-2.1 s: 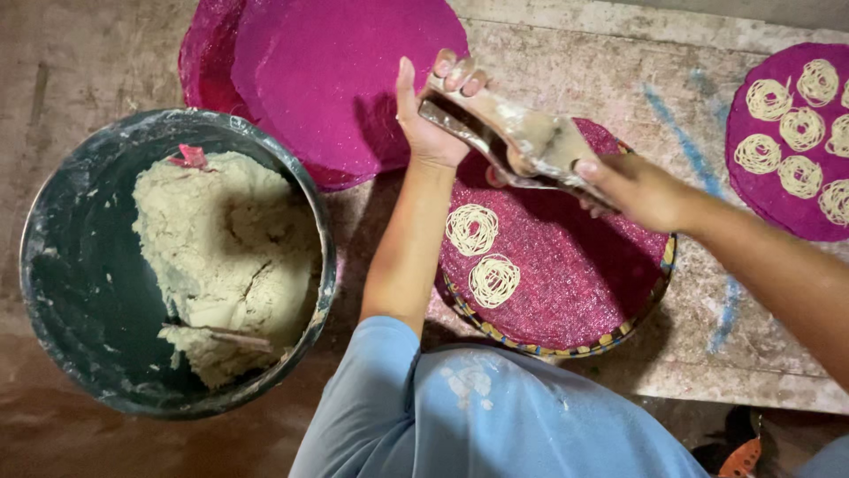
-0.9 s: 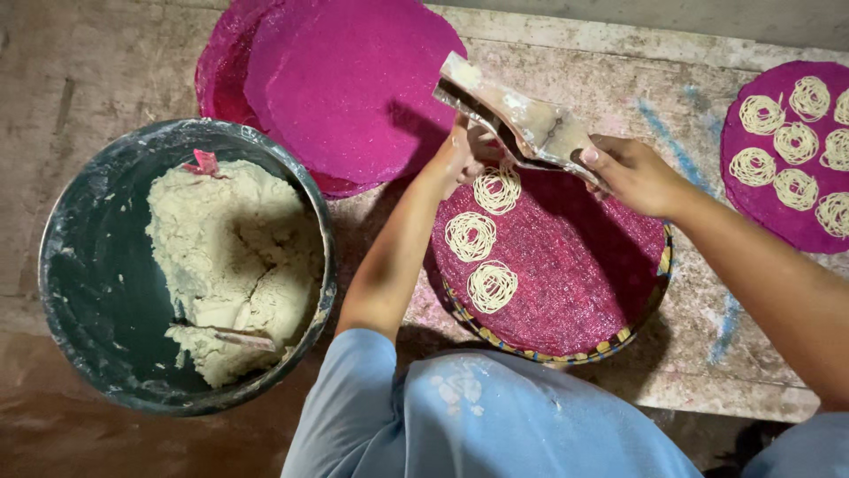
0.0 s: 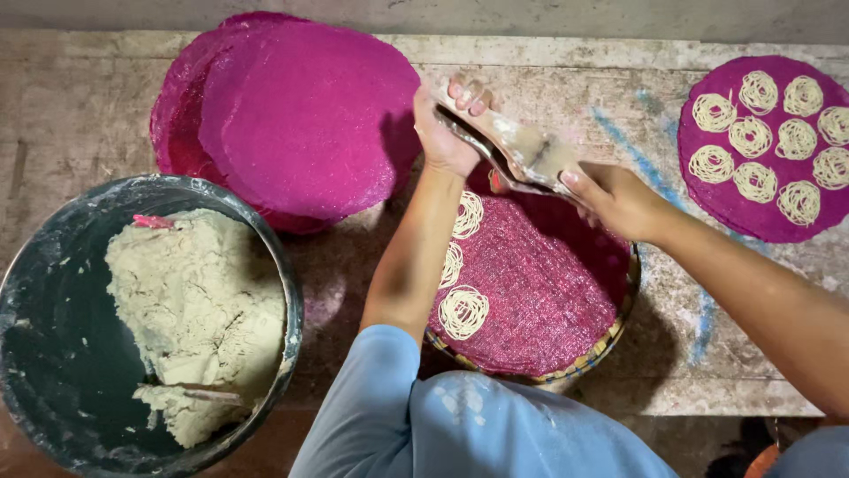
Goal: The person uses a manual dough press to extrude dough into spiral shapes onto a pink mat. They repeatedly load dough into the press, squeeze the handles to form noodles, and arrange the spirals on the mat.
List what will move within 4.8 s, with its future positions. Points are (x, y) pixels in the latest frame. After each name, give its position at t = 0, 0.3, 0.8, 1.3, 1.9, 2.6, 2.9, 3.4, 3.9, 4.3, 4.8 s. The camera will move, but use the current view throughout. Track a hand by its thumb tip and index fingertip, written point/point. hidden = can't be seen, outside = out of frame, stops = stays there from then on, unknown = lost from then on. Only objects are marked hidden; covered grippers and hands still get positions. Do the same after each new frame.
wooden dough press: (520, 154) (532, 134) (543, 130) (559, 112) (499, 223) (521, 201) (520, 192) (539, 162) outside outside (143, 309)
left hand: (427, 82)/(451, 98) (432, 66)/(462, 84) (442, 65)/(477, 68) (496, 125)/(506, 132) (392, 156)/(425, 181) (420, 140)/(445, 161) (451, 159)/(500, 179) (461, 245)/(465, 198) outside outside/(213, 453) (172, 347)/(158, 317)
right hand: (566, 171)/(575, 195) (582, 153)/(583, 156) (596, 150)/(604, 147) (607, 141)/(608, 167) (550, 238)/(553, 249) (573, 220)/(589, 233) (574, 221)/(582, 227) (588, 202)/(596, 214) outside/(454, 398) outside/(350, 445) (201, 248)/(150, 195)

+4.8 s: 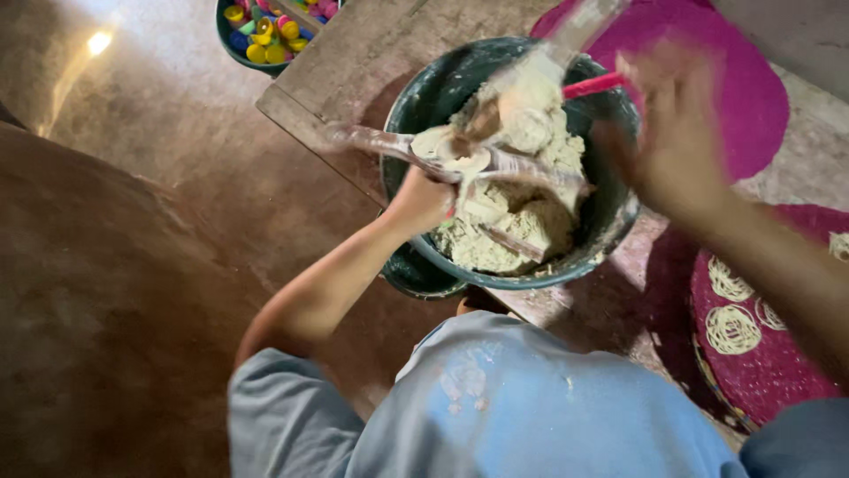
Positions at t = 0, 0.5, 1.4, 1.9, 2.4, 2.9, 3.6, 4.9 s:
wooden dough press: (478, 146) (444, 120) (437, 117) (430, 135) (479, 174) (444, 147) (465, 120) (464, 170)
dough-covered knife: (511, 243) (509, 214) (490, 202) (509, 260) (558, 182) (539, 155) (504, 178) (505, 184)
left hand: (471, 188)/(476, 160) (438, 119)/(418, 52) (437, 133)/(397, 70) (450, 152)/(406, 96) (494, 187)/(506, 145) (461, 167)/(441, 113) (470, 159)/(432, 81) (457, 166)/(470, 142)
right hand: (602, 127)/(627, 63) (560, 229)/(557, 225) (536, 218)/(514, 199) (559, 269)/(532, 253) (604, 194)/(594, 188) (610, 181)/(581, 158) (530, 206)/(523, 180) (603, 202)/(596, 192)

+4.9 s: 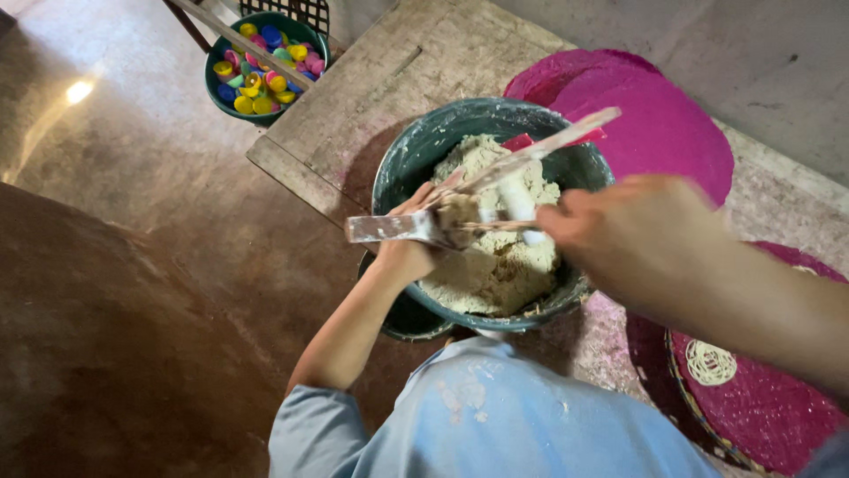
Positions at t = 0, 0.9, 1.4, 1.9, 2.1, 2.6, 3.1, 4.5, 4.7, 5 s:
wooden dough press: (451, 212) (419, 178) (432, 168) (418, 183) (409, 177) (414, 154) (606, 271) (816, 435) (794, 424) (808, 409)
dough-covered knife: (501, 226) (500, 175) (485, 174) (524, 113) (517, 126) (470, 165) hidden (455, 268) stops
left hand: (445, 209)/(455, 187) (431, 190)/(419, 151) (445, 185)/(432, 157) (411, 225)/(419, 194) (405, 219)/(410, 186) (438, 193)/(433, 166) (548, 318)/(573, 298) (768, 313)/(804, 300) (740, 292)/(766, 296) (763, 283)/(787, 290)
right hand: (585, 240)/(577, 231) (551, 209)/(543, 175) (522, 220)/(506, 194) (588, 133)/(577, 111) (569, 141)/(551, 122) (498, 190)/(490, 169) (730, 238)/(656, 175) outside outside outside

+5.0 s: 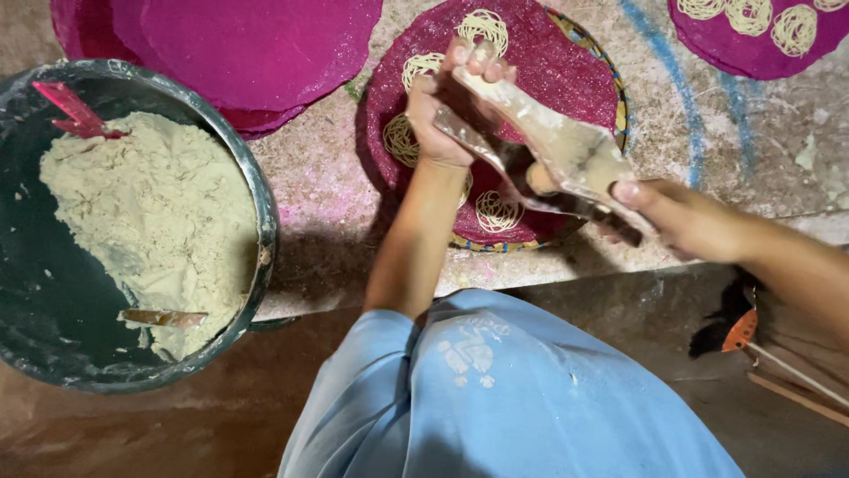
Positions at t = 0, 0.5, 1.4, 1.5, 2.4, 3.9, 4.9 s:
wooden dough press: (550, 159) (561, 153) (562, 186) (578, 161) (567, 117) (540, 70) (547, 30)
left hand: (435, 79)/(455, 71) (426, 55)/(470, 33) (434, 81)/(512, 30) (458, 53)/(520, 14) (465, 14)/(485, 25) outside (475, 7)/(510, 40)
right hand: (627, 190)/(621, 227) (629, 172)/(625, 194) (630, 199)/(593, 237) (648, 181)/(608, 224) (625, 143)/(626, 191) (596, 84)/(596, 133) (602, 57)/(604, 87)

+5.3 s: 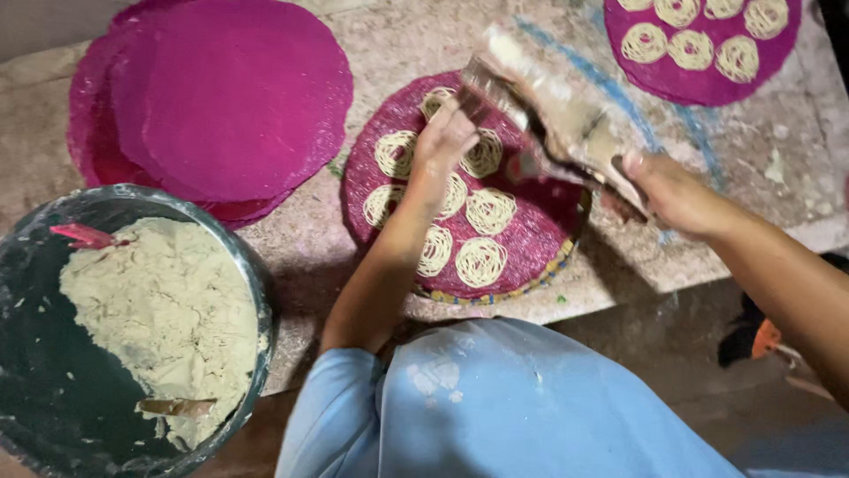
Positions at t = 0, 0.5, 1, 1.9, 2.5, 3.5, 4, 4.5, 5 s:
wooden dough press: (560, 126) (548, 203) (550, 197) (575, 127) (333, 450) (56, 416) (93, 395) (67, 388) (167, 333)
dough-covered knife: (176, 406) (176, 406) (176, 406) (176, 406) (176, 406) (194, 386) (194, 376) (194, 363) (156, 368)
left hand: (458, 125)/(476, 106) (452, 121)/(475, 149) (453, 125)/(474, 148) (507, 222)/(513, 173) (345, 440)/(372, 401) (96, 401)/(63, 409) (127, 378)/(74, 387) (97, 379)/(44, 382) (212, 337)/(172, 303)
right hand: (627, 161)/(612, 202) (602, 225)/(611, 256) (605, 218)/(607, 237) (627, 175)/(628, 181) (395, 458)/(385, 382) (244, 367)/(246, 348) (238, 317)/(225, 315) (247, 320)/(234, 318) (202, 342)/(175, 340)

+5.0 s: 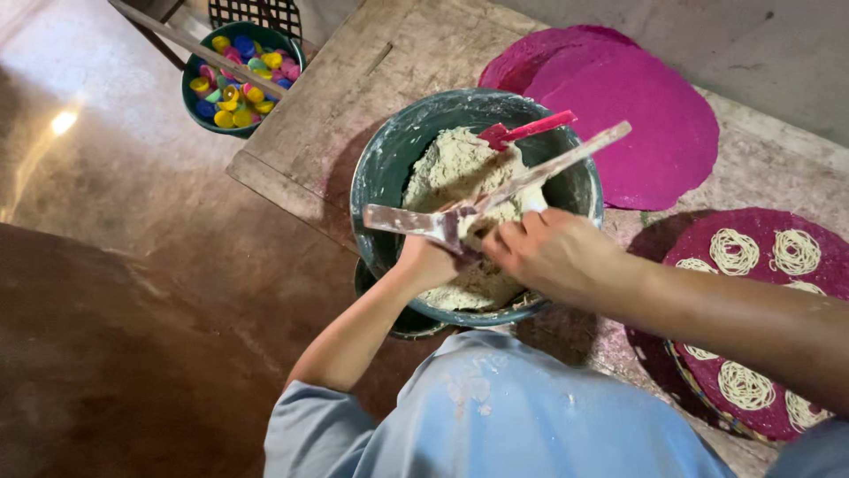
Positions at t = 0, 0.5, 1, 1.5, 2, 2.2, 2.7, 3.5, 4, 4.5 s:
wooden dough press: (462, 219) (429, 165) (431, 173) (413, 210) (519, 219) (662, 306) (768, 400) outside outside (824, 427)
dough-covered knife: (482, 234) (466, 214) (491, 213) (454, 224) (478, 236) (487, 241) (511, 253) stops
woven tray with pink mat: (769, 323) (769, 323) (769, 323) (769, 323) (769, 323) (769, 323) (769, 323) (769, 323) (730, 323) (821, 329)
left hand: (482, 248)/(486, 205) (447, 183)/(422, 141) (430, 181)/(397, 130) (419, 235)/(412, 212) (506, 281)/(522, 253) (586, 324)/(606, 292) (710, 390)/(734, 350) (651, 328)/(606, 273) (622, 241)/(629, 230) (782, 268)/outside
right hand: (522, 246)/(504, 229) (518, 251)/(502, 216) (533, 236)/(525, 216) (530, 239)/(508, 216) (627, 176)/(618, 113) (804, 284)/(812, 202) (838, 466)/outside outside outside outside

